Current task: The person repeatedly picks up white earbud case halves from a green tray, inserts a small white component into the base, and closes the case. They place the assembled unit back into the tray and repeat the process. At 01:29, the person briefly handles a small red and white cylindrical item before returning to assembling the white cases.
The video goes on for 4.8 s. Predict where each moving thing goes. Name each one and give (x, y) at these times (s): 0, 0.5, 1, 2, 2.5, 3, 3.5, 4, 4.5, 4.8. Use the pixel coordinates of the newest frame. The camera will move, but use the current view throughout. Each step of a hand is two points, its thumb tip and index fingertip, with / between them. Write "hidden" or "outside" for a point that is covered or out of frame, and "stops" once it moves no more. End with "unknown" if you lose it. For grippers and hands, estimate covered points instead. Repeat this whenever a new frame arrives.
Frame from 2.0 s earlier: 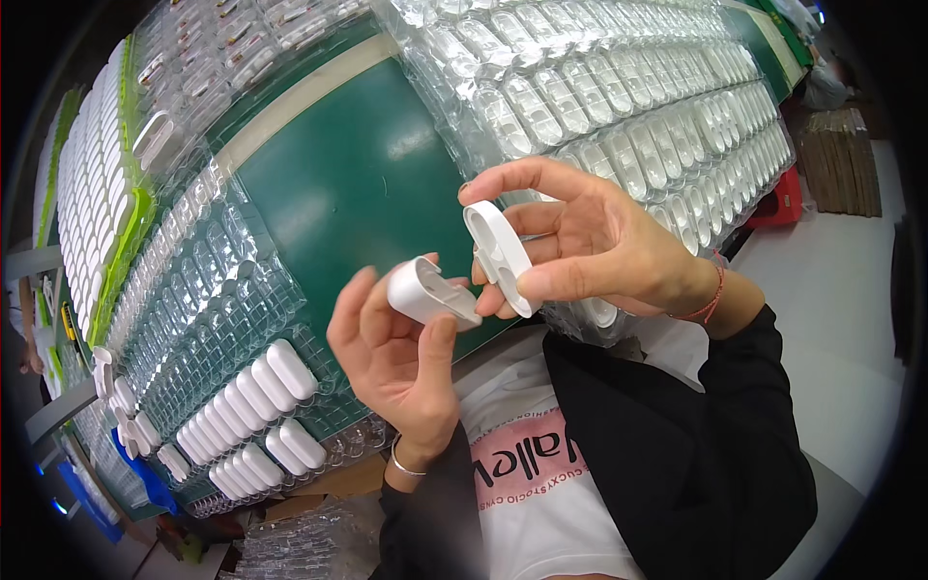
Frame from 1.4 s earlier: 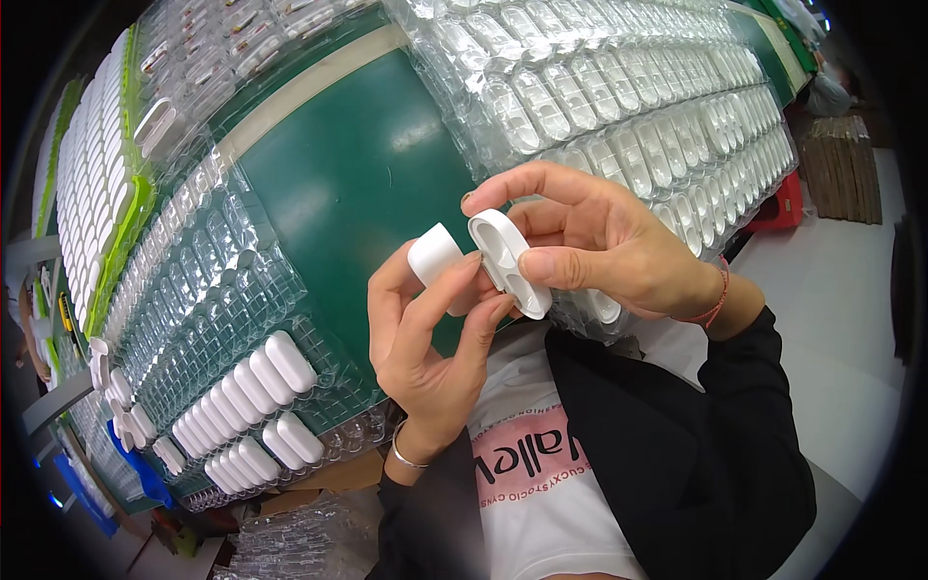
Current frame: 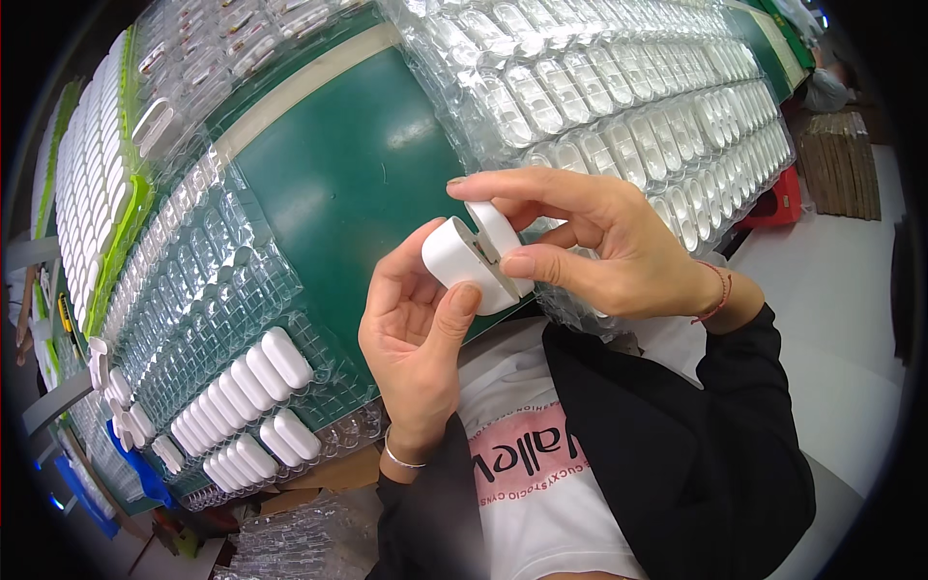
white earbud case base: (464, 267) (466, 261) (461, 291) (448, 272) outside outside stops
white earbud case lid: (499, 241) (495, 245) (497, 265) (443, 224) outside outside stops
white earbud case base: hidden hidden hidden hidden hidden hidden (141, 434) (126, 416) (348, 369) (424, 325)
white earbud case lid: hidden hidden hidden hidden hidden hidden hidden hidden (720, 122) (708, 104)
left hand: (468, 284)/(434, 222) (481, 287)/(440, 224) (466, 319)/(433, 246) (449, 293)/(409, 242) (452, 328)/(440, 305) (386, 367)/(372, 356) (153, 436)/(148, 435) (128, 414)/(123, 417) (356, 374)/(305, 343) (441, 340)/(396, 297)
right hand: (512, 264)/(460, 192) (511, 271)/(458, 208) (515, 292)/(459, 237) (506, 252)/(468, 208) outside outside outside (721, 42)/(714, 46) (712, 132)/(718, 134) (700, 109)/(697, 104)

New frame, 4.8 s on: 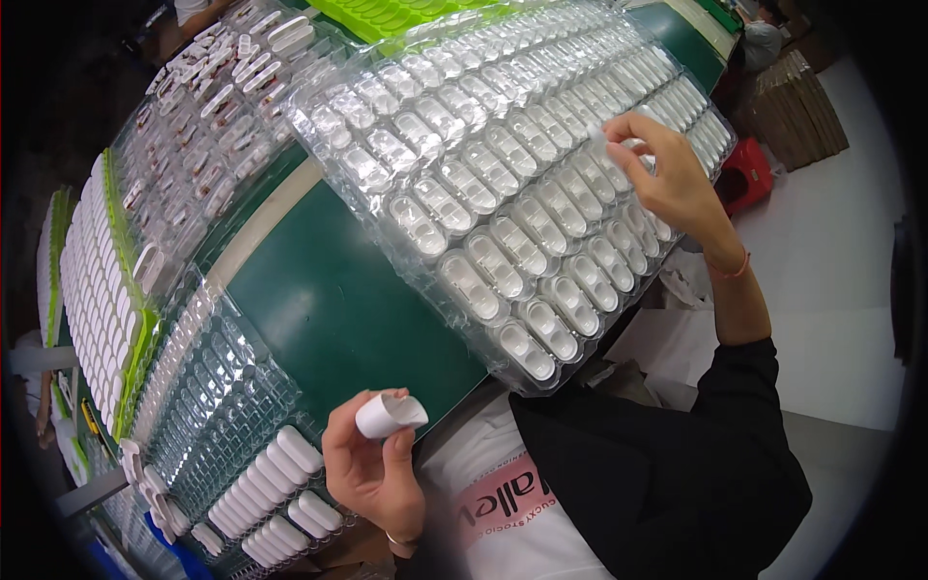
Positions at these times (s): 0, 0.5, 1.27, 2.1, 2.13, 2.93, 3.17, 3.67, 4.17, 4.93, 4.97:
white earbud case base: (390, 415) (445, 392) (417, 387) (391, 359) (392, 358) (395, 351) (395, 350) (400, 372) (417, 364) (420, 384) (419, 384)
white earbud case lid: (619, 141) (427, 327) (426, 346) (428, 365) (426, 365) (426, 361) (426, 361) (425, 362) (426, 357) (431, 369) (430, 370)
left hand: (406, 424)/(364, 397) (461, 408)/(421, 372) (419, 405)/(390, 365) (427, 388)/(406, 363) (431, 388)/(407, 362) (437, 374)/(414, 353) (436, 373)/(415, 353) (393, 394)/(366, 348) (423, 390)/(395, 347) (416, 409)/(414, 363) (417, 408)/(413, 363)
right hand: (611, 149)/(609, 144) (439, 353)/(395, 307) (440, 363)/(395, 328) (428, 358)/(394, 336) (428, 358)/(393, 336) (434, 357)/(400, 329) (434, 357)/(400, 329) (433, 361)/(396, 330) (438, 365)/(399, 326) (449, 374)/(398, 344) (449, 374)/(399, 345)

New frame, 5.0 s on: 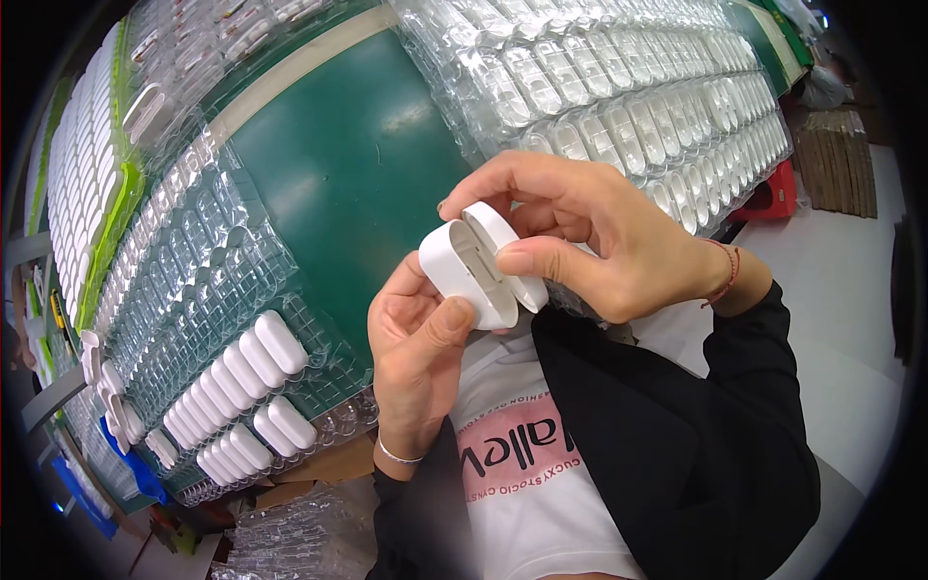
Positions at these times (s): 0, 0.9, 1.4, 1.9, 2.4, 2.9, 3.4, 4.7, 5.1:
white earbud case base: (464, 274) (462, 289) (379, 145) outside outside outside outside outside hidden
white earbud case lid: (503, 249) (494, 263) (359, 91) outside outside outside outside outside hidden
white earbud case base: hidden hidden hidden hidden (108, 385) (94, 367) (460, 284) (526, 260) (497, 260)
left hand: (464, 302)/(461, 246) (461, 318)/(458, 254) (435, 270)/(408, 231) (390, 363)/(386, 346) (108, 382)/(101, 374) (103, 373)/(94, 364) (436, 301)/(438, 273) (553, 283)/(492, 230) (526, 281)/(465, 225)
right hand: (516, 263)/(458, 214) (511, 267)/(458, 213) (429, 114)/(397, 97) outside outside (637, 37)/(628, 30) (542, 288)/(505, 265) (705, 107)/(709, 104) (705, 95)/(697, 89)

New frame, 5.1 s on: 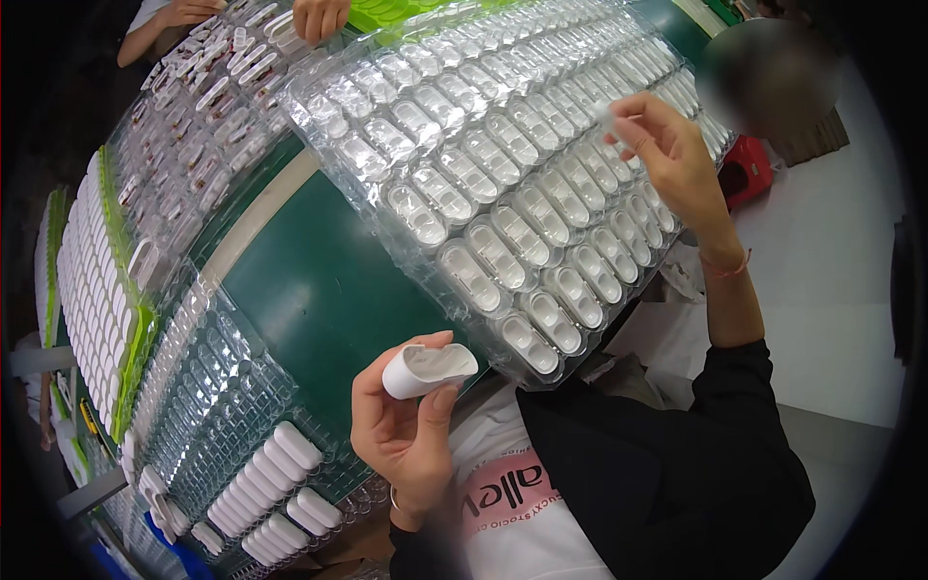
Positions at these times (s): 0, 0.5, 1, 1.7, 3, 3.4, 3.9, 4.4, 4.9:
white earbud case base: (429, 370) (472, 365) (451, 372) (422, 335) (420, 318) (421, 316) (450, 335) (451, 334) (441, 345)
white earbud case lid: (621, 128) (443, 299) (442, 302) (440, 332) (434, 335) (434, 333) (436, 323) (433, 331) (434, 339)
left hand: (450, 384)/(403, 345) (472, 390)/(429, 357) (440, 397)/(401, 362) (429, 366)/(400, 337) (457, 360)/(414, 326) (453, 358)/(416, 326) (415, 368)/(375, 315) (423, 369)/(383, 317) (422, 384)/(388, 326)
right hand: (612, 136)/(605, 131) (458, 327)/(424, 290) (445, 325)/(431, 302) (433, 334)/(408, 312) (431, 332)/(400, 307) (432, 335)/(402, 304) (438, 330)/(400, 287) (435, 347)/(401, 308) (444, 359)/(406, 320)

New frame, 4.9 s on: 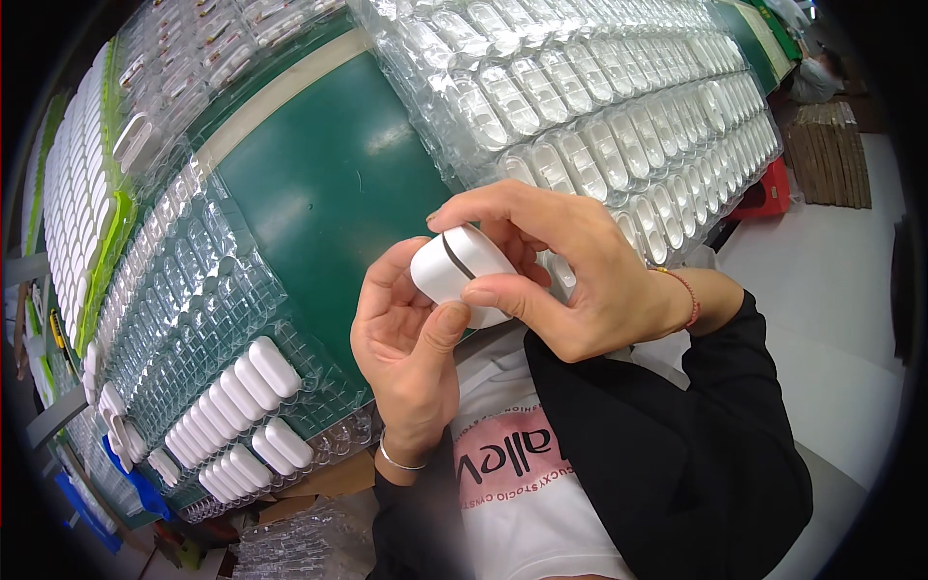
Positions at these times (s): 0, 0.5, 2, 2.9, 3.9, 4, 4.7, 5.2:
white earbud case base: (447, 275) (462, 299) outside outside hidden hidden hidden hidden
white earbud case lid: (481, 255) (497, 279) outside outside hidden hidden hidden hidden
white earbud case base: (274, 367) (274, 367) (261, 366) (499, 304) (444, 301) (447, 307) (414, 306) (433, 294)
white earbud case lid: hidden hidden hidden (710, 103) (489, 224) (481, 226) (478, 248) (479, 251)
left hand: (457, 309)/(416, 235) (446, 334)/(436, 252) (278, 381)/(258, 384) (486, 328)/(450, 261) (460, 330)/(418, 277) (461, 335)/(422, 281) (437, 327)/(390, 288) (459, 312)/(405, 280)
right hand: (486, 282)/(449, 226) (493, 289)/(446, 244) outside (705, 110)/(709, 107) (493, 248)/(436, 195) (490, 238)/(432, 186) (474, 232)/(449, 233) (470, 235)/(443, 250)

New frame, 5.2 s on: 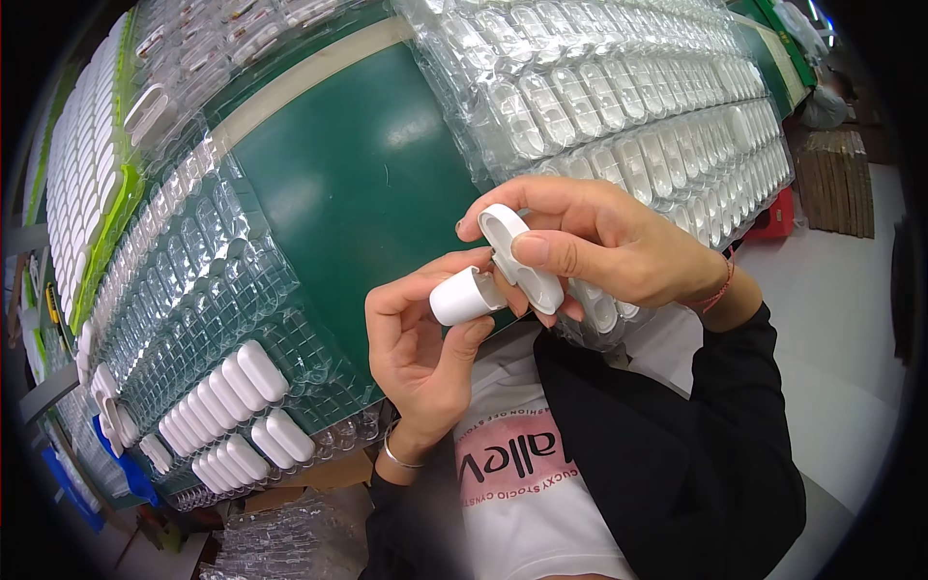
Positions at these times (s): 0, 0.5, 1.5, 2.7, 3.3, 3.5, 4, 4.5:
white earbud case base: (467, 296) (464, 287) (474, 275) (467, 290) (480, 315) (480, 316) (466, 300) (452, 275)
white earbud case lid: (521, 258) (518, 253) (509, 258) (498, 261) (510, 282) (511, 284) (496, 281) (467, 226)
left hand: (488, 316)/(437, 279) (484, 311)/(435, 270) (484, 302)/(457, 249) (471, 313)/(444, 259) (480, 339)/(460, 279) (477, 343)/(464, 280) (479, 326)/(451, 268) (465, 307)/(435, 242)
right hand: (517, 241)/(481, 253) (515, 241)/(478, 245) (510, 273)/(485, 223) (500, 285)/(482, 241) (518, 294)/(489, 264) (518, 296)/(482, 264) (499, 300)/(476, 250) (507, 293)/(491, 259)

